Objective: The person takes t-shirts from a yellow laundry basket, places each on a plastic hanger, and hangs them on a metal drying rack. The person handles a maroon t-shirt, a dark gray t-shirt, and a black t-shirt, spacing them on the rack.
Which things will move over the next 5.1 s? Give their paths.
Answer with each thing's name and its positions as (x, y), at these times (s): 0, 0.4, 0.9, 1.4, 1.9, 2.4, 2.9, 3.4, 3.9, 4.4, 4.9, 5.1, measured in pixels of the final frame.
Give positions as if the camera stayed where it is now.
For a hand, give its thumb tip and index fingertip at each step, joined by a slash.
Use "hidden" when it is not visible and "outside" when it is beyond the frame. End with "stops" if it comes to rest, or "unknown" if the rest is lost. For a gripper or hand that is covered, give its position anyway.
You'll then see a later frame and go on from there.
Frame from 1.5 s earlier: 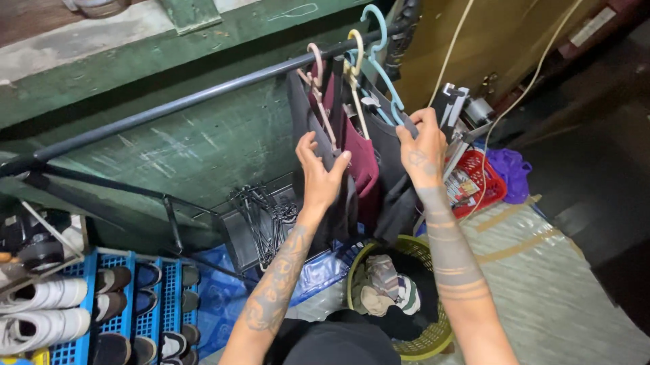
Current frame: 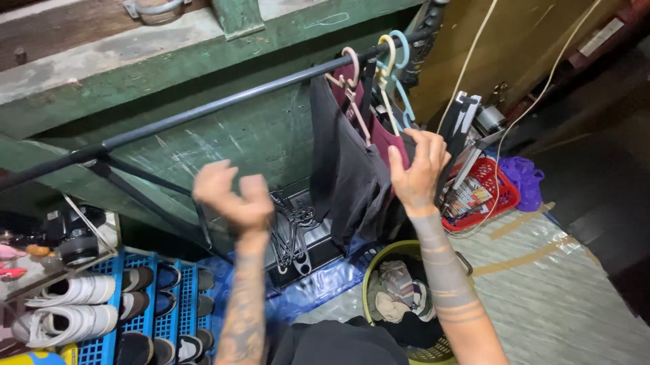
dark gray t-shirt on pink hanger: (347, 162) (347, 162) (347, 162) (347, 162) (336, 155) (394, 215) (610, 268) (512, 169) (420, 171) (410, 179) (417, 178) (411, 176)
maroon t-shirt on yellow hanger: (386, 142) (374, 143) (374, 143) (374, 143) (374, 143) (374, 143) (380, 151) (376, 149) (368, 145) (366, 144) stops
black t-shirt on blue hanger: (416, 152) (408, 149) (408, 149) (408, 149) (408, 149) (408, 149) (412, 177) (407, 167) (401, 166) (401, 171) (406, 167) (401, 170)
left hand: (251, 179)/(226, 174) outside (1, 188)/outside (76, 224)/(28, 247) (276, 144)/(270, 130) (323, 151)/(328, 144) (414, 153)/(441, 133) (409, 148)/(412, 146) (401, 152)/(415, 143) (403, 153)/(411, 136) (405, 158)/(376, 132) (401, 157)/(382, 131)
right hand: (392, 148)/(406, 132) (409, 156)/(423, 141) (414, 160)/(427, 147) (394, 177)/(405, 166) (362, 152)/(371, 148) (462, 223)/(468, 218) outside (548, 159)/(553, 156) (428, 125)/(432, 124) (406, 124)/(403, 127) (396, 95)/(411, 70) (388, 97)/(399, 64)

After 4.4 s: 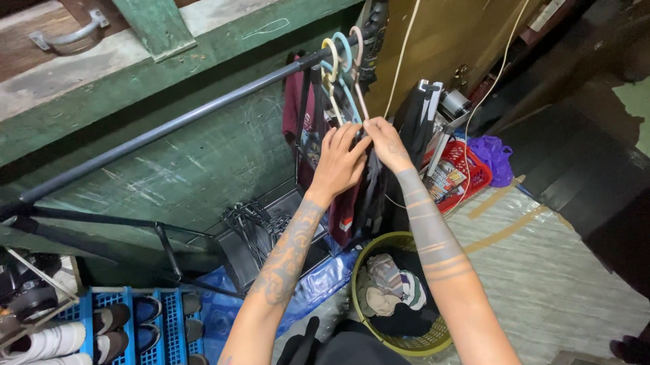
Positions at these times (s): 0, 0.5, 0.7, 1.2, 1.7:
left hand: (365, 154)/(370, 136) (368, 158)/(336, 136) (364, 158)/(342, 133) (363, 157)/(338, 132) (354, 147)/(343, 130)
right hand: (366, 122)/(364, 126) (350, 96)/(363, 68) (344, 97)/(350, 63) (335, 101)/(328, 87) (351, 100)/(346, 97)

